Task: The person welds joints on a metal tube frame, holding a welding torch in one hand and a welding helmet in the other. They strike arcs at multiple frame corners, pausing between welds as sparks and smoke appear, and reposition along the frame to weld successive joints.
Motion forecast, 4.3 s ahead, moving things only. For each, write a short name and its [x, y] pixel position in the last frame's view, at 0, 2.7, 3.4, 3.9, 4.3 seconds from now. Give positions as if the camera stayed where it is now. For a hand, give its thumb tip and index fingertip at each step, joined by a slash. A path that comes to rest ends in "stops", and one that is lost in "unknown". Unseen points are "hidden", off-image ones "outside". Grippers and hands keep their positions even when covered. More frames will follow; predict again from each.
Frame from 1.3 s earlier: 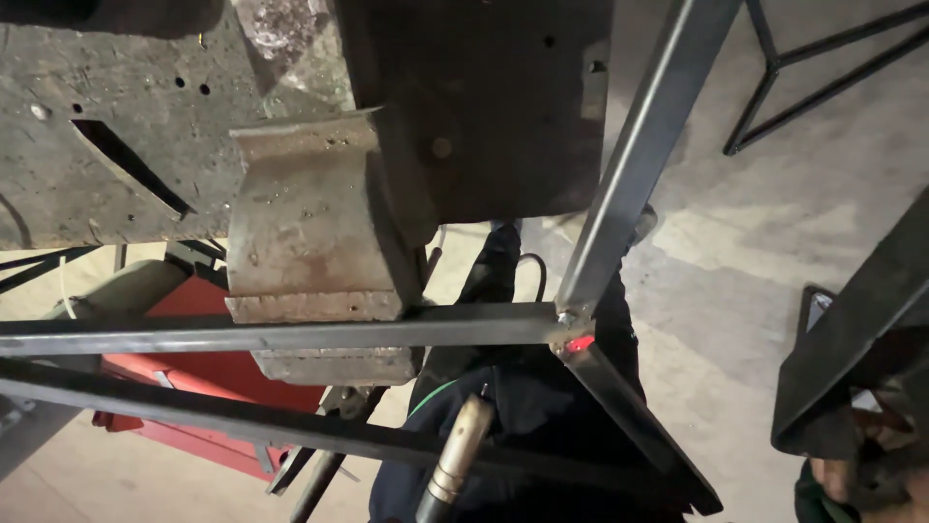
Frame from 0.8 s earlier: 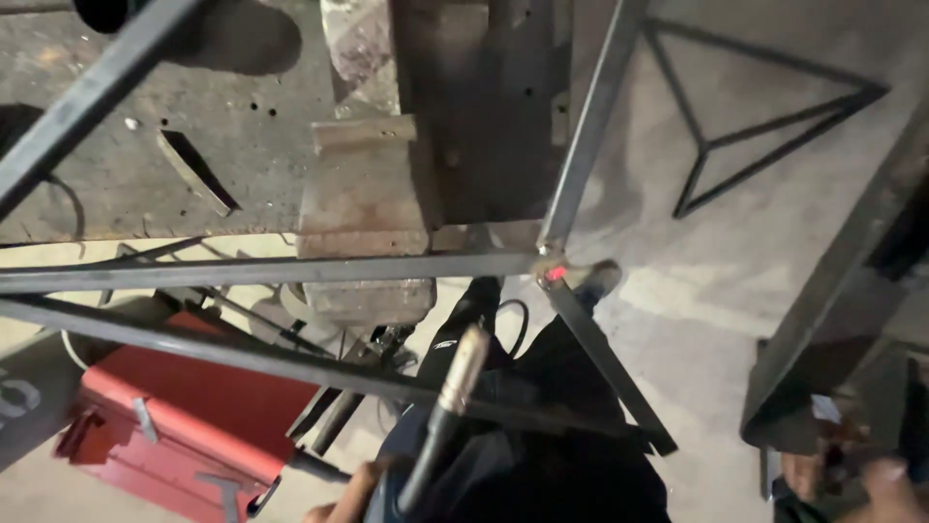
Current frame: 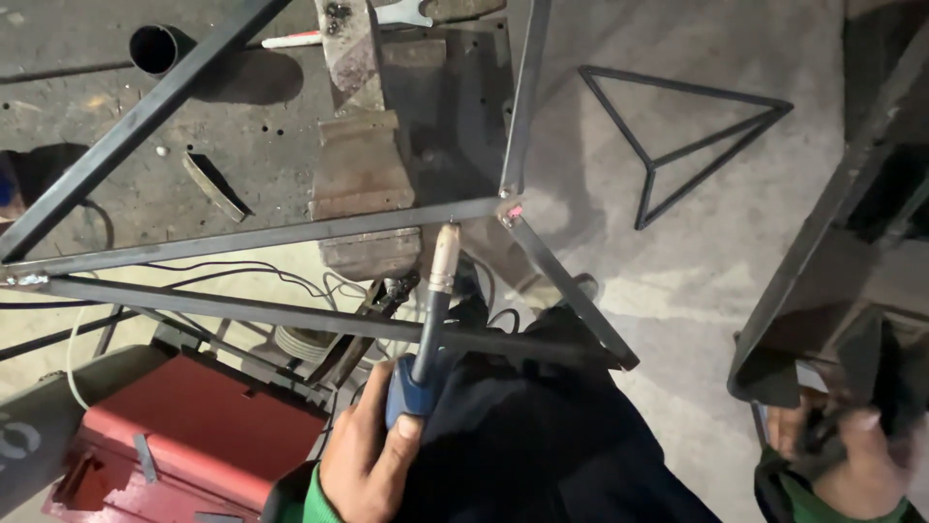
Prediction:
welding torch with blue handle: [424, 363] [459, 364] [448, 324] hidden hidden
dark handheld welding shield: [864, 232] [728, 274] [692, 295] [546, 346] [550, 334]
left hand: [417, 420]/[402, 362] [443, 403]/[431, 370] [427, 361]/[411, 331] [418, 376]/[414, 347] [419, 369]/[426, 344]
right hand: [863, 407]/[825, 359] [746, 408]/[728, 439] [676, 466]/[670, 441] [637, 495]/[617, 418] [634, 512]/[621, 440]

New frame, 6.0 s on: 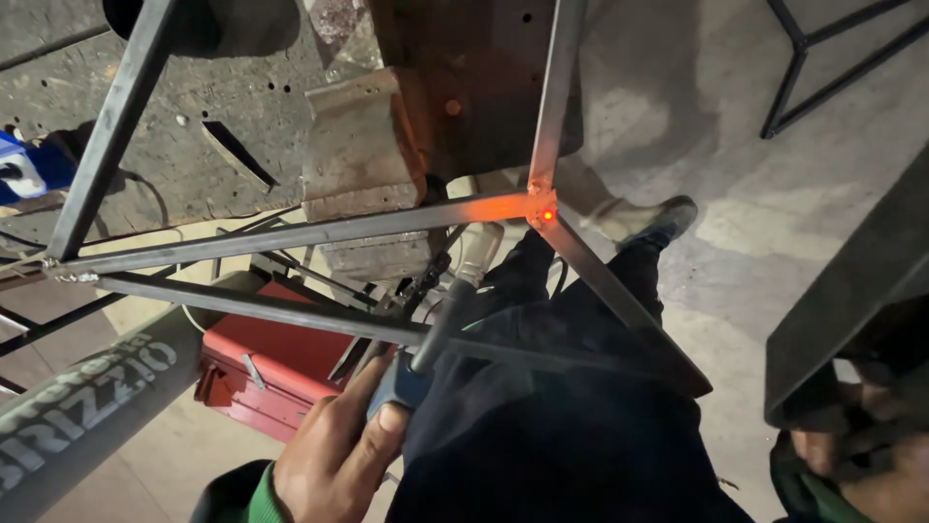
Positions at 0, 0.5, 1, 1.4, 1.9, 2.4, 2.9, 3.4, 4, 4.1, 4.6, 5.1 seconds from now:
welding torch with blue handle: [428, 352] [464, 389] [468, 388] [515, 431] [504, 417] [517, 435] [507, 443] [521, 436] [537, 407] [532, 409] [524, 405] [535, 402]
dark handheld welding shield: hidden hidden outside outside [841, 134] [728, 67] [617, 101] [563, 121] [512, 193] [520, 195] [627, 33] [631, 36]
left hand: [389, 419]/[375, 361] [419, 452]/[404, 384] [434, 450]/[425, 373] [488, 493]/[484, 414] [496, 470]/[485, 423] [520, 489]/[503, 437] [513, 492]/[508, 449] [533, 484]/[513, 449] [548, 454]/[535, 422] [544, 455]/[530, 423] [533, 451]/[526, 422] [539, 450]/[529, 408]

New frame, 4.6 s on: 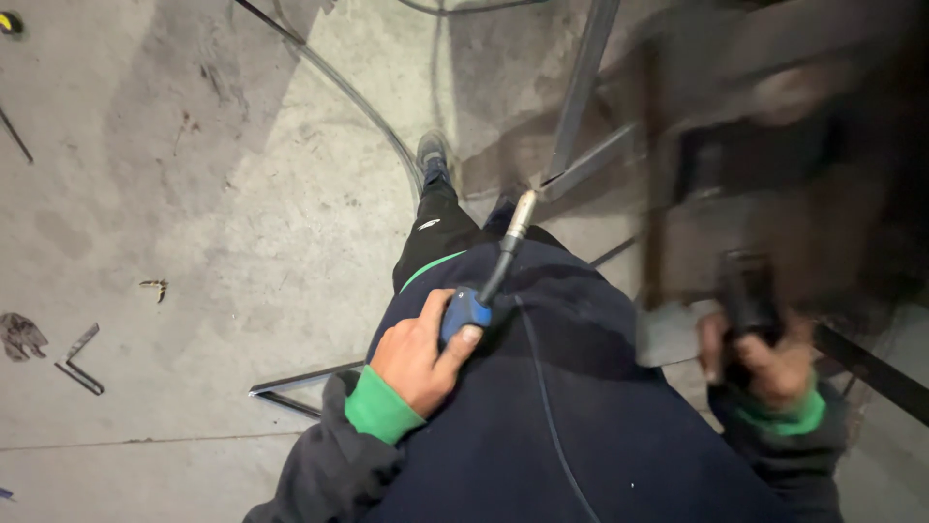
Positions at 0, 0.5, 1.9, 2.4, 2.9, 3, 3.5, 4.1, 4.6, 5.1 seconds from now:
welding torch with blue handle: [491, 286] [506, 292] [540, 276] [552, 271] [537, 263] [544, 266] [541, 268] [495, 276] hidden hidden
dark handheld welding shield: [777, 174] [870, 198] [773, 377] [708, 349] [730, 375] [731, 366] [665, 333] [616, 321] stops
left hand: [474, 327]/[457, 298] [479, 330]/[476, 291] [505, 303]/[509, 258] [519, 299]/[522, 254] [511, 289]/[510, 247] [513, 291]/[514, 247] [511, 295]/[513, 251] [512, 294]/[519, 239] [488, 283]/[475, 258] [490, 281]/[488, 253]
right hand: [732, 342]/[732, 356] [800, 362]/[770, 334] [663, 483]/[640, 439] [598, 454]/[589, 417] [631, 469]/[613, 441] [621, 460]/[589, 441] [563, 448]/[563, 440] [538, 448]/[540, 424] [530, 444]/[535, 424] [543, 441]/[545, 426]

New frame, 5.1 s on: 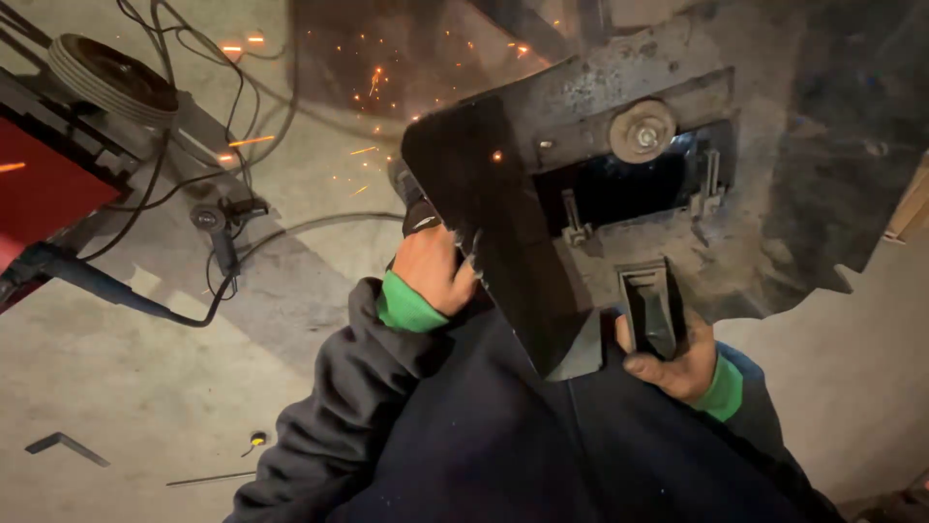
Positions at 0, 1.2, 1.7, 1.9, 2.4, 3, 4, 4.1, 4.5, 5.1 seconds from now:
welding torch with blue handle: hidden [478, 226] [507, 210] [506, 211] [472, 248] [471, 252] [498, 226] [498, 221] [473, 241] [467, 233]
dark handheld welding shield: [649, 182] [686, 176] [844, 148] [832, 157] [664, 188] [658, 188] [861, 152] [825, 159] [667, 176] [659, 172]
left hand: [480, 249]/[469, 224] [480, 249]/[458, 220] [489, 255]/[473, 216] [490, 256]/[475, 214] [493, 256]/[472, 224] [489, 253]/[473, 238] [478, 270]/[477, 231] [477, 264]/[472, 225] [486, 256]/[475, 212] [483, 251]/[475, 216]
right hand: [631, 359]/[637, 339] [648, 357]/[648, 329] [747, 338]/[729, 308] [739, 345]/[727, 293] [644, 365]/[645, 339] [639, 367]/[641, 342] [772, 346]/[773, 291] [742, 352]/[750, 299] [636, 353]/[644, 329] [632, 352]/[639, 315]

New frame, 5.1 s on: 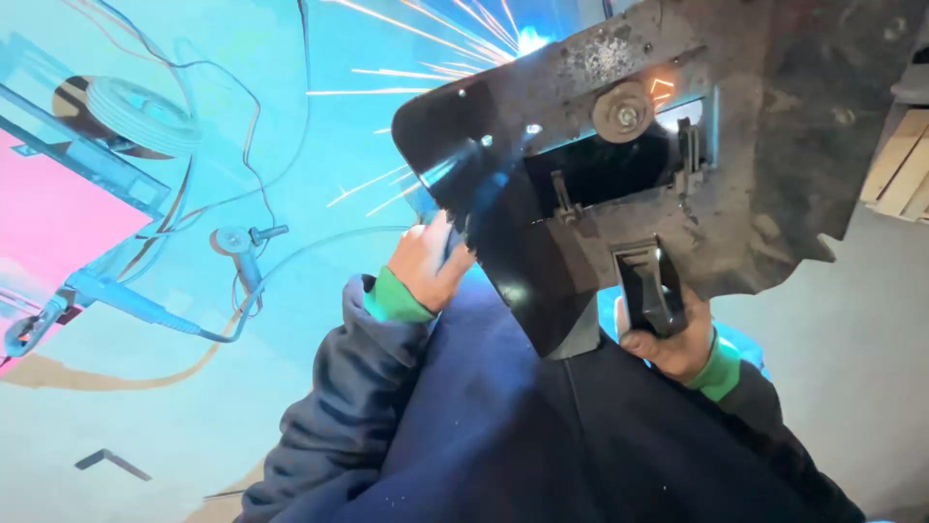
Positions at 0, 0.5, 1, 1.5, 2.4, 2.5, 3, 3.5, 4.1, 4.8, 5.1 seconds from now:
welding torch with blue handle: [454, 237] [454, 242] [479, 230] [481, 223] [483, 222] [485, 221] [451, 245] [446, 245] [484, 219] [490, 219] [487, 226]
dark handheld welding shield: [634, 163] [629, 163] [829, 133] [730, 128] [768, 131] [748, 137] [625, 166] [616, 169] [713, 153] [780, 118] [676, 151]
left hand: [471, 252]/[461, 220] [467, 249]/[462, 234] [465, 267]/[463, 228] [465, 265]/[456, 223] [468, 262]/[461, 226] [470, 261]/[461, 227] [467, 255]/[449, 212] [463, 259]/[452, 238] [471, 252]/[463, 221] stops
right hand: [625, 340]/[630, 304] [620, 339]/[625, 321] [743, 323]/[733, 307] [688, 311]/[682, 272] [706, 307]/[697, 270] [682, 311]/[682, 265] [617, 333]/[621, 312] [611, 334]/[615, 303] [666, 326]/[699, 281] [727, 302]/[720, 272] [666, 323]/[672, 280]

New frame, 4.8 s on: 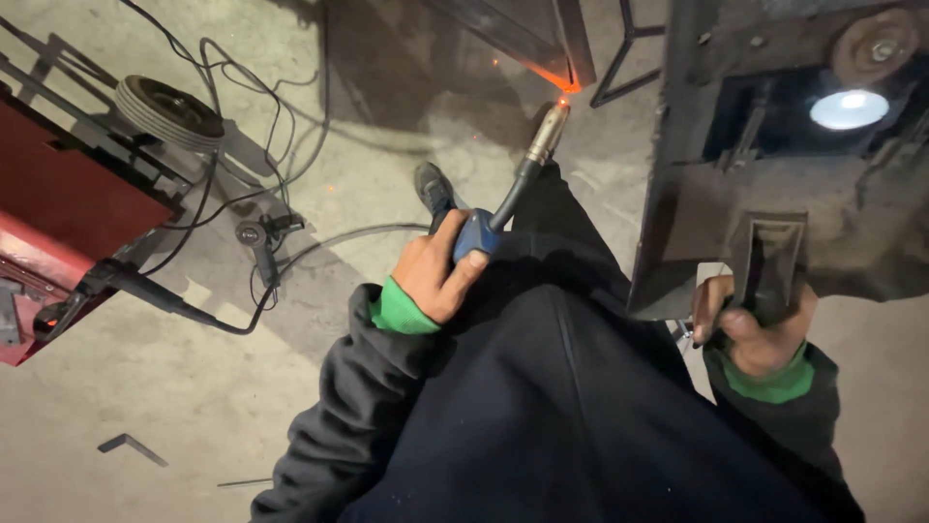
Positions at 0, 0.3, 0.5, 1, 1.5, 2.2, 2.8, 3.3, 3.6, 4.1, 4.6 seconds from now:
welding torch with blue handle: [502, 214] [499, 221] [472, 240] [469, 234] [479, 225] [503, 212] [486, 221] [484, 222] [515, 201] [460, 276] [431, 331]
dark handheld welding shield: [806, 138] [696, 162] [662, 169] [653, 167] [679, 162] [819, 136] [675, 160] [672, 155] [905, 131] outside outside
left hand: [485, 256]/[472, 216] [485, 256]/[474, 220] [487, 254]/[472, 210] [487, 247]/[476, 208] [487, 243]/[468, 196] [488, 252]/[478, 219] [502, 241]/[505, 227] [502, 242]/[513, 215] [501, 241]/[496, 207] [452, 329]/[431, 295] [449, 350]/[429, 317]
right hand: [734, 318]/[728, 287] [670, 334]/[679, 292] [643, 343]/[650, 313] [656, 340]/[654, 328] [655, 332]/[666, 323] [753, 315]/[771, 271] [662, 337]/[670, 296] [659, 328]/[662, 295] [829, 289]/[838, 243] [879, 269]/[879, 227] [921, 193]/[917, 138]

